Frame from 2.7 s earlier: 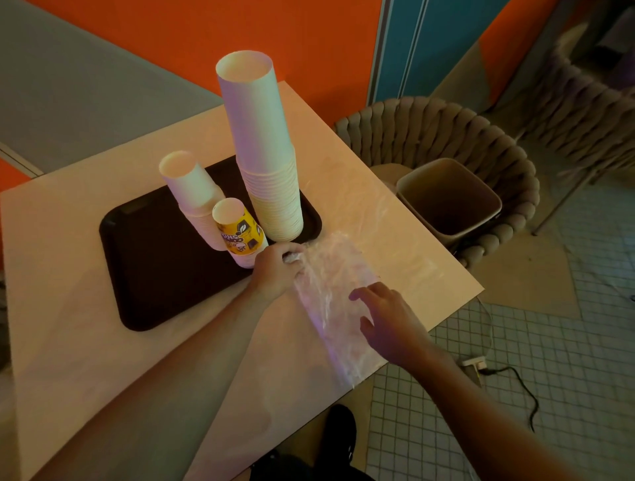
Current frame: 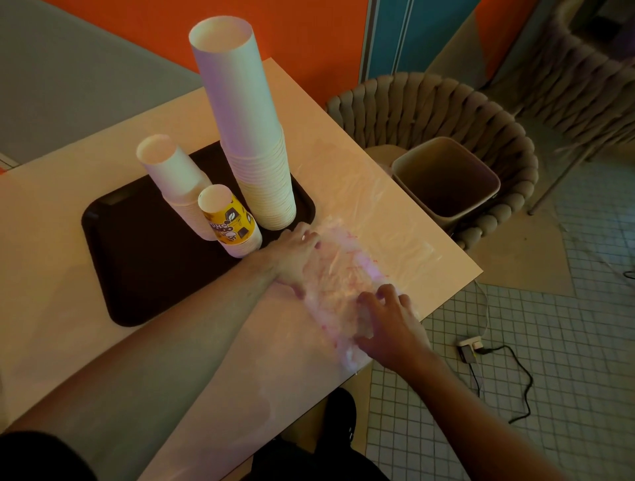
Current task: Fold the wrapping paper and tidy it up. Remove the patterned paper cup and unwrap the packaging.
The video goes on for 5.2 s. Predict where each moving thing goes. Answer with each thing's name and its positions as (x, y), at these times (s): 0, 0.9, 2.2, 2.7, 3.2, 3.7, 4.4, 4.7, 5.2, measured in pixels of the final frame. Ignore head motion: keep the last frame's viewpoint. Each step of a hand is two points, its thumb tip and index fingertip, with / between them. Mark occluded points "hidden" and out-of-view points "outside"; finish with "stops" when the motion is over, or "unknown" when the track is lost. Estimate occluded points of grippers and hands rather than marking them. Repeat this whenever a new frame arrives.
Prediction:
clear plastic cup sleeve: hidden hidden hidden outside outside (16, 352) (167, 280) (171, 275) (130, 247)
yellow patterned cup stack, down to its last cup: hidden hidden hidden outside outside (14, 355) (161, 285) (159, 284) (127, 276)
left hand: (309, 290)/(317, 246) (186, 355)/(188, 337) (70, 424)/(65, 402) outside outside (60, 393)/outside (207, 313)/(150, 236) (203, 309)/(135, 224) (163, 302)/(80, 222)
right hand: (352, 337)/(359, 295) (228, 348)/(217, 335) (24, 458)/(26, 432) (33, 451)/(35, 433) outside outside/(22, 360) (145, 333)/(157, 300) (165, 315)/(144, 282) (147, 275)/(82, 185)

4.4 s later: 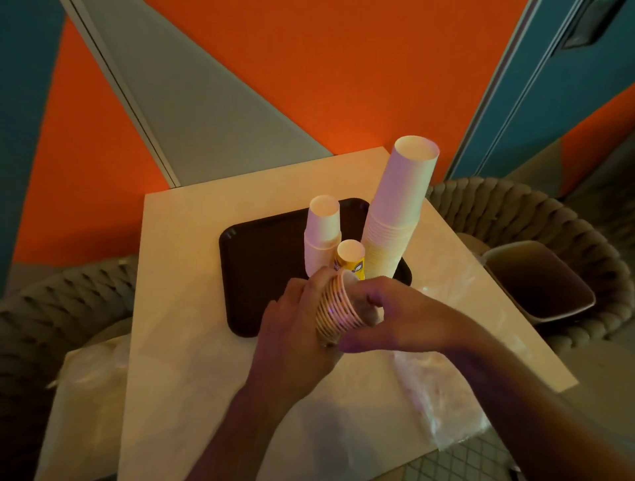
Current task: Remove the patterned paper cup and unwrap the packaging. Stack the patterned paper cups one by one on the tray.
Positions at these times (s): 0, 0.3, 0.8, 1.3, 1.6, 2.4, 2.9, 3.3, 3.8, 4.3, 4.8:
clear plastic cup sleeve: (342, 307) (348, 304) (327, 276) (314, 272) (312, 280) (312, 274) (314, 281) (303, 276) (291, 272) (262, 244) (262, 247)
yellow patterned cup stack, down to its last cup: (337, 309) (339, 308) (306, 296) (283, 292) (283, 296) (283, 292) (289, 296) (275, 297) (266, 285) (242, 274) (238, 279)
yellow patterned paper cup: hidden hidden hidden hidden hidden hidden hidden (314, 263) (333, 265) (369, 230) (352, 250)
left hand: (354, 343)/(336, 271) (349, 338)/(340, 261) (314, 323)/(300, 250) (294, 323)/(275, 247) (295, 325)/(268, 258) (291, 324)/(276, 250) (305, 327)/(285, 250) (290, 323)/(276, 249) (282, 309)/(253, 247) (264, 298)/(227, 244) (260, 305)/(222, 254)
right hand: (333, 344)/(335, 321) (348, 334)/(331, 304) (345, 300)/(326, 228) (360, 256)/(343, 252) (339, 274)/(321, 267) (321, 285)/(320, 264) (312, 303)/(307, 261) (329, 277)/(324, 227) (328, 298)/(324, 239) (352, 257)/(381, 195) (344, 266)/(356, 223)

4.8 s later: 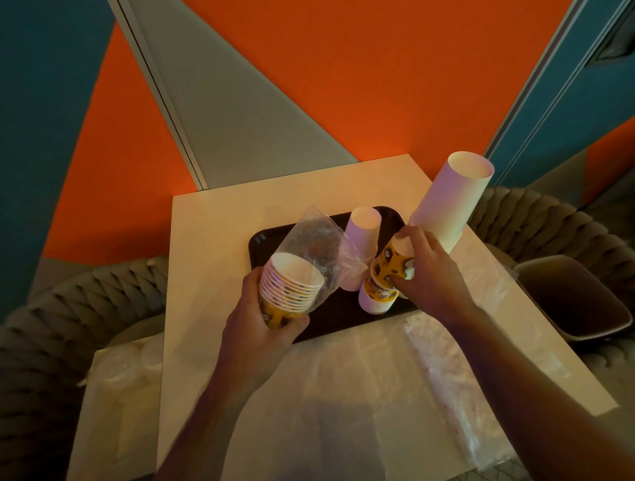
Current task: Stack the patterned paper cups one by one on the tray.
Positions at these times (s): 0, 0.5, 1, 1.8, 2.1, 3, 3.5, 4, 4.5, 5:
clear plastic cup sleeve: (313, 260) (330, 268) (347, 283) (360, 291) (351, 288) (326, 257) (329, 254) (327, 253) (337, 264) (357, 282)
yellow patterned cup stack, down to its last cup: (288, 292) (306, 294) (323, 299) (333, 314) (325, 313) (305, 284) (308, 283) (307, 281) (315, 286) (331, 303)
yellow patterned paper cup: (394, 263) (387, 275) hidden hidden (385, 281) (385, 281) (385, 281) hidden hidden hidden
yellow patterned paper cup: hidden hidden hidden (360, 284) (367, 269) (407, 230) (400, 229) (391, 256) (389, 277) (389, 277)
left hand: (309, 318)/(274, 266) (321, 326)/(292, 265) (340, 329)/(320, 269) (347, 343)/(331, 271) (344, 337)/(322, 266) (330, 310)/(297, 249) (331, 310)/(300, 247) (325, 308)/(299, 248) (333, 313)/(309, 253) (347, 331)/(329, 265)
right hand: (386, 279)/(400, 237) (394, 279)/(389, 252) (359, 279)/(347, 268) (378, 299)/(361, 266) (386, 283)/(387, 246) (385, 265)/(413, 208) (377, 250)/(407, 203) (375, 269)/(396, 245) (403, 246)/(393, 238) (362, 297)/(349, 282)

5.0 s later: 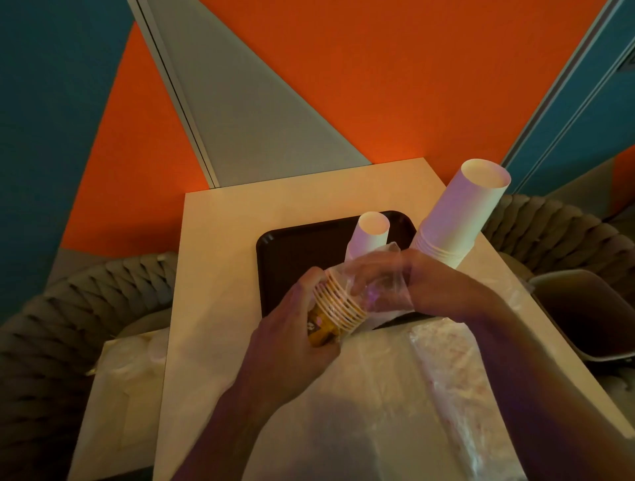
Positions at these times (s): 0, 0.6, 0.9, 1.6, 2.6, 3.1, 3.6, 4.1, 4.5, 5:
clear plastic cup sleeve: (359, 292) (343, 289) (333, 290) (330, 268) (333, 273) (335, 275) (344, 287) (359, 308) (356, 302) (341, 295)
yellow patterned cup stack, down to its last cup: (331, 311) (309, 310) (312, 308) (306, 295) (307, 301) (310, 301) (319, 308) (325, 323) (322, 326) (311, 315)
yellow patterned paper cup: hidden (355, 274) (367, 276) (406, 269) (405, 261) (396, 277) (398, 283) stops
yellow patterned paper cup: hidden hidden hidden hidden hidden hidden hidden hidden (343, 292) (358, 277)
left hand: (348, 340)/(331, 273) (327, 337)/(305, 264) (337, 330)/(305, 260) (337, 318)/(299, 256) (337, 325)/(302, 263) (336, 329)/(295, 261) (342, 336)/(311, 279) (356, 351)/(330, 285) (345, 352)/(323, 288) (335, 336)/(309, 263)
right hand: (364, 307)/(352, 290) (383, 298)/(376, 237) (377, 317)/(377, 256) (396, 307)/(405, 249) (393, 280)/(413, 243) (390, 296)/(402, 255) (409, 260)/(397, 255) (349, 327)/(332, 294) (357, 316)/(349, 279) (378, 296)/(379, 257)

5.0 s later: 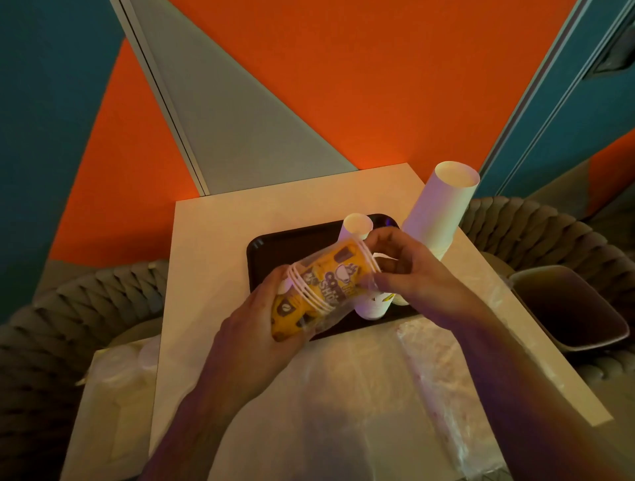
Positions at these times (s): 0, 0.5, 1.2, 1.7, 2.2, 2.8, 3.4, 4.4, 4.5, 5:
clear plastic cup sleeve: (325, 290) (316, 281) (308, 252) (310, 258) (330, 276) (338, 300) (331, 295) (321, 299) (322, 299) (308, 294)
yellow patterned cup stack, down to its last cup: (298, 309) (299, 302) (283, 284) (283, 288) (311, 304) (311, 317) (302, 317) (302, 316) (302, 315) (288, 313)
yellow patterned paper cup: (341, 272) (354, 267) (399, 233) (381, 270) (383, 256) stops
yellow patterned paper cup: hidden hidden hidden hidden hidden hidden (340, 268) (340, 275) (335, 274) (339, 292)
left hand: (321, 328)/(294, 260) (327, 323)/(296, 251) (311, 307)/(269, 234) (311, 311)/(271, 240) (336, 330)/(307, 270) (333, 353)/(318, 282) (329, 338)/(301, 270) (332, 338)/(306, 271) (332, 339)/(306, 273) (315, 338)/(291, 273)
right hand: (360, 289)/(361, 253) (355, 292)/(364, 242) (380, 253)/(412, 213) (371, 278)/(388, 261) (354, 266)/(336, 263) (333, 316)/(321, 294) (352, 294)/(350, 246) (347, 321)/(342, 270) (344, 320)/(336, 264) (330, 331)/(331, 293)

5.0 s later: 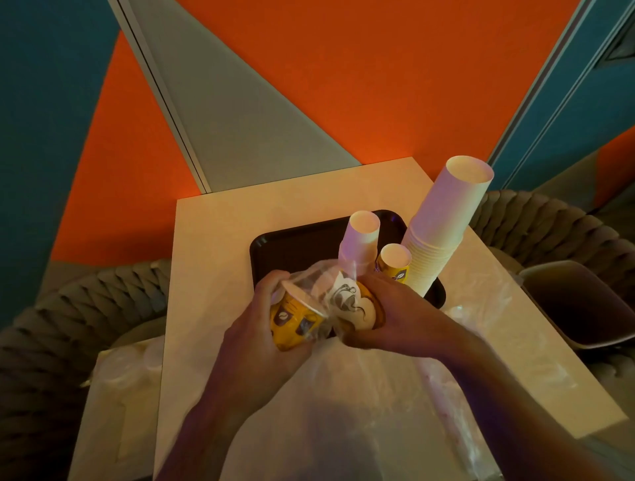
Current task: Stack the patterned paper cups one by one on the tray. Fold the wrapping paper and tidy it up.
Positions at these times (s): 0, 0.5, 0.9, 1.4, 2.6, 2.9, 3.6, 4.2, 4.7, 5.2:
clear plastic cup sleeve: (316, 298) (314, 283) (312, 284) (324, 284) (311, 303) (310, 293) (306, 291) (283, 269) (307, 287) (366, 305)
yellow patterned cup stack, down to its last cup: (295, 317) (287, 317) (284, 318) (295, 314) (360, 294) (396, 244) (391, 266) stops
yellow patterned paper cup: (352, 301) (405, 245) (389, 267) (384, 270) (384, 270) (384, 270) hidden hidden hidden hidden
left hand: (323, 343)/(297, 276) (316, 338)/(284, 274) (311, 340)/(279, 276) (327, 336)/(291, 275) (315, 308)/(308, 276) (296, 300)/(290, 275) (290, 287)/(290, 275) (266, 272)/(294, 260) (249, 262)/(249, 255) (305, 332)/(319, 285)
right hand: (338, 334)/(339, 294) (389, 266)/(420, 205) (391, 278)/(392, 232) (397, 251)/(385, 243) (358, 328)/(348, 275) (384, 272)/(395, 220) (393, 279)/(388, 238) (326, 294)/(313, 300) (379, 301)/(371, 294) (469, 286)/(461, 284)

